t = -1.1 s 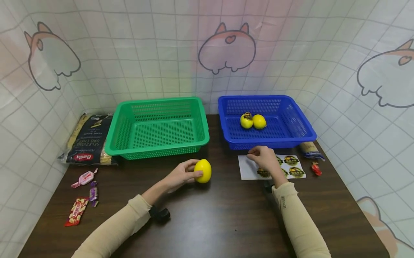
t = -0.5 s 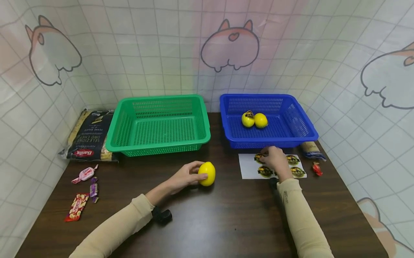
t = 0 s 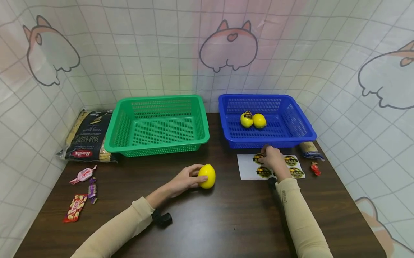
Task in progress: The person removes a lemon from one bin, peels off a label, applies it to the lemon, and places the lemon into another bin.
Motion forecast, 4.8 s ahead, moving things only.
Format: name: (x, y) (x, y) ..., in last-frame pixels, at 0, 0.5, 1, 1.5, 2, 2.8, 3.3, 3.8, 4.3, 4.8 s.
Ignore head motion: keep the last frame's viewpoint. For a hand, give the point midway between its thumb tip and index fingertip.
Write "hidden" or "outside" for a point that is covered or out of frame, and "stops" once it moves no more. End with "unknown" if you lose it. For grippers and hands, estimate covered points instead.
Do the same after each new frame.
yellow lemon: (206, 176) (206, 173) (206, 167) (210, 168) (211, 168) (210, 168) (212, 170) (212, 172) (214, 170) (221, 164)
round black and gold sticker: (259, 158) (257, 160) (243, 157) (215, 166) (215, 167) (211, 167) (212, 169) (212, 172) (215, 170) (221, 162)
left hand: (207, 170) (206, 167) (206, 161) (209, 161) (209, 159) (211, 161) (212, 162) (210, 164) (211, 162) (212, 159)
right hand: (258, 155) (255, 156) (242, 153) (216, 160) (215, 161) (212, 161) (211, 163) (213, 164) (214, 160) (219, 156)

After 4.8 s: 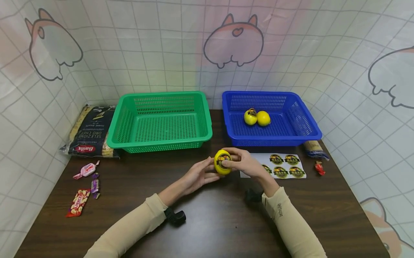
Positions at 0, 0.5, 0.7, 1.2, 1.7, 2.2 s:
yellow lemon: (223, 162) (245, 128) (256, 109) (251, 103) (240, 114) (239, 120)
round black and gold sticker: (224, 161) (247, 127) (257, 108) (251, 100) (240, 111) (239, 116)
left hand: (214, 157) (219, 152) (224, 148) (230, 137) stops
right hand: (221, 154) (243, 124) (251, 107) (249, 99) (238, 112) (237, 115)

